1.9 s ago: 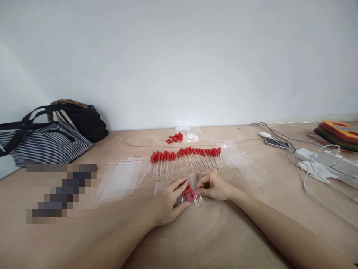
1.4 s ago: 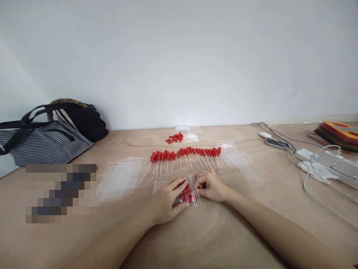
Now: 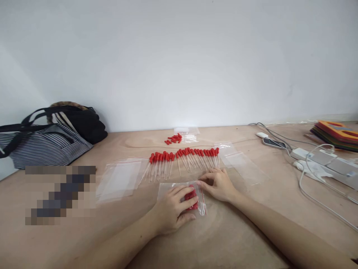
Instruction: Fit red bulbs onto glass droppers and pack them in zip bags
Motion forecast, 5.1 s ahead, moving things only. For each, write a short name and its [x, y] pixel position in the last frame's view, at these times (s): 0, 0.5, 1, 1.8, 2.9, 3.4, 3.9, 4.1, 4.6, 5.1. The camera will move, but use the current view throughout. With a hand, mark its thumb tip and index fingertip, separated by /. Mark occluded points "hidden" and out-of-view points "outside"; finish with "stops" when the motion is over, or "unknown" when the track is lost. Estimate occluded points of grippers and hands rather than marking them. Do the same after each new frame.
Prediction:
clear zip bag of red-bulb droppers: [186, 198] [186, 196] [190, 176] [189, 174] [189, 172] stops
left hand: [194, 218]/[199, 201] [192, 215]/[202, 212] [188, 191]/[194, 188] [188, 197]/[185, 194] [180, 186]/[184, 185] [182, 186]/[187, 184] [183, 186]/[187, 185] [182, 184]/[185, 183] [183, 184]/[187, 183] [186, 183]/[189, 183]
right hand: [198, 182]/[200, 183] [195, 189]/[201, 191] [203, 169]/[206, 175] [207, 190]/[203, 184] [203, 182]/[202, 185] [200, 183]/[198, 184] [195, 183]/[192, 186] [195, 182]/[192, 184] [192, 181]/[190, 184] [192, 179]/[191, 181]

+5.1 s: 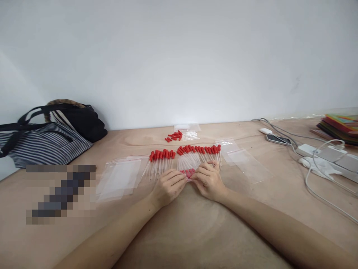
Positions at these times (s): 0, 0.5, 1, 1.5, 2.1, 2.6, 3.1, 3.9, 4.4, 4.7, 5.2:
clear zip bag of red-bulb droppers: [189, 168] [190, 169] [192, 168] [190, 169] [197, 182] [239, 153] [241, 155] [245, 157] [249, 160] stops
clear zip bag: hidden hidden hidden hidden hidden hidden hidden [174, 191] [169, 197] [160, 198] [161, 197]
left hand: [186, 181]/[190, 181] [183, 181]/[187, 179] [184, 182]/[189, 181] [180, 180]/[184, 180] [177, 180]/[182, 178] [180, 179]/[183, 167] [182, 181]/[185, 176] [168, 174]/[171, 163] [172, 175]/[181, 171] [183, 196]/[186, 175] [188, 223]/[185, 175]
right hand: [192, 178]/[191, 180] [193, 178]/[190, 179] [192, 180]/[188, 182] [205, 172]/[202, 176] [194, 180]/[189, 171] [238, 150]/[240, 151] unknown

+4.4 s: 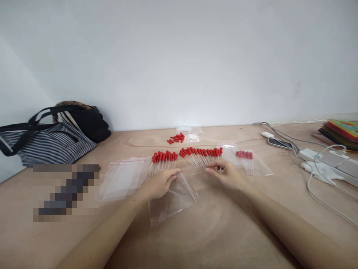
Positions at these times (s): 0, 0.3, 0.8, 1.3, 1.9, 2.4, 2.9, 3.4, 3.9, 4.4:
clear zip bag: [171, 198] [163, 198] [164, 197] [169, 198] [176, 197] [178, 196] [178, 193] stops
glass dropper with red bulb: hidden [221, 157] [221, 157] [221, 157] [221, 157] [221, 157] [221, 157] [221, 157] [213, 169] [197, 188]
left hand: [174, 176]/[183, 172] [185, 197]/[188, 176] [190, 224]/[188, 176] [197, 224]/[192, 176] [195, 222]/[190, 178] [198, 220]/[192, 175] [197, 210]/[191, 176] stops
right hand: [208, 169]/[209, 169] [194, 196]/[196, 195] [193, 200]/[187, 201] [190, 200]/[190, 201] [194, 197]/[198, 200] [195, 212]/[189, 182] [216, 157]/[222, 154] [215, 153]/[218, 152] [213, 164]/[217, 160] [203, 175]/[204, 176]

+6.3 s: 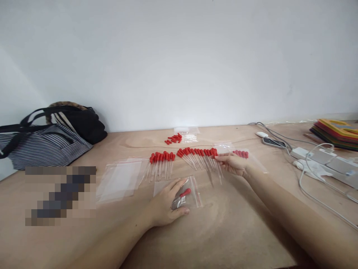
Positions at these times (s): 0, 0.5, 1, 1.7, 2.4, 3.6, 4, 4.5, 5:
pair of glass droppers with red bulbs: [216, 162] [211, 170] [209, 171] [205, 182] [194, 190] [185, 195] stops
left hand: [187, 211]/[188, 180] [188, 210]/[187, 179] [188, 209]/[188, 179] [188, 209]/[188, 180] [188, 208]/[187, 180] [190, 205]/[190, 181] [192, 206]/[192, 182] [183, 204]/[183, 181] [186, 204]/[187, 182]
right hand: [213, 159]/[216, 160] [209, 168]/[210, 168] [209, 169]/[209, 169] [203, 180]/[207, 176] [203, 190]/[200, 185] [191, 197]/[188, 193] [206, 167]/[209, 167] [213, 157]/[213, 155] [213, 161]/[215, 162]

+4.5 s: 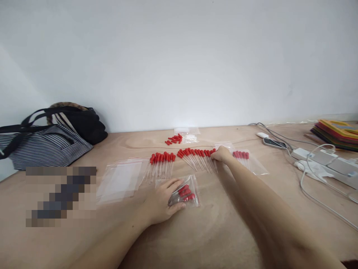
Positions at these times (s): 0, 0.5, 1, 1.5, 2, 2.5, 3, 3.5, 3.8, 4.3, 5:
pair of glass droppers with red bulbs: [214, 158] [217, 162] [212, 168] [212, 169] [211, 172] [210, 171] [207, 175] [206, 176] [198, 180] [190, 183] [186, 185]
left hand: [184, 205]/[183, 182] [186, 205]/[187, 183] [186, 204]/[188, 182] [184, 205]/[190, 193] [184, 206]/[195, 202] [183, 206]/[189, 184] [184, 205]/[186, 180] stops
right hand: [213, 158]/[213, 155] [213, 162]/[216, 163] [210, 168]/[210, 167] [208, 169]/[211, 169] [206, 172]/[211, 172] [208, 164]/[210, 166] [210, 163]/[215, 164] [209, 161]/[214, 169] [202, 171]/[202, 172] [193, 176]/[195, 179] [194, 182]/[193, 178]

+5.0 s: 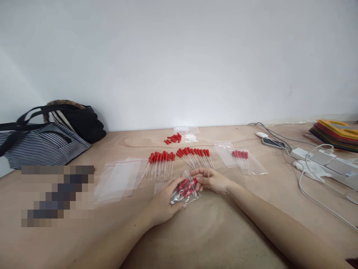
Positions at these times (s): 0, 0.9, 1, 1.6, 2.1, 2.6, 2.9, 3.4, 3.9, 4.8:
clear zip bag: [179, 190] [185, 195] [186, 195] [185, 197] [186, 195] [187, 196] [187, 197] [194, 203] stops
left hand: [185, 205]/[186, 180] [191, 212]/[194, 184] [191, 211]/[193, 184] [192, 206]/[191, 175] [192, 179]/[187, 176] [191, 183]/[188, 178] [189, 182]/[187, 179] [186, 176]/[187, 178] [190, 188]/[187, 182] [180, 183]/[179, 177]
right hand: [193, 182]/[192, 177] [194, 182]/[197, 183] [195, 181]/[201, 183] [194, 184]/[197, 185] [195, 178]/[196, 183] [193, 177]/[197, 183] [195, 177]/[202, 183] [194, 178]/[199, 182] [192, 176]/[193, 181] [210, 192]/[202, 176]

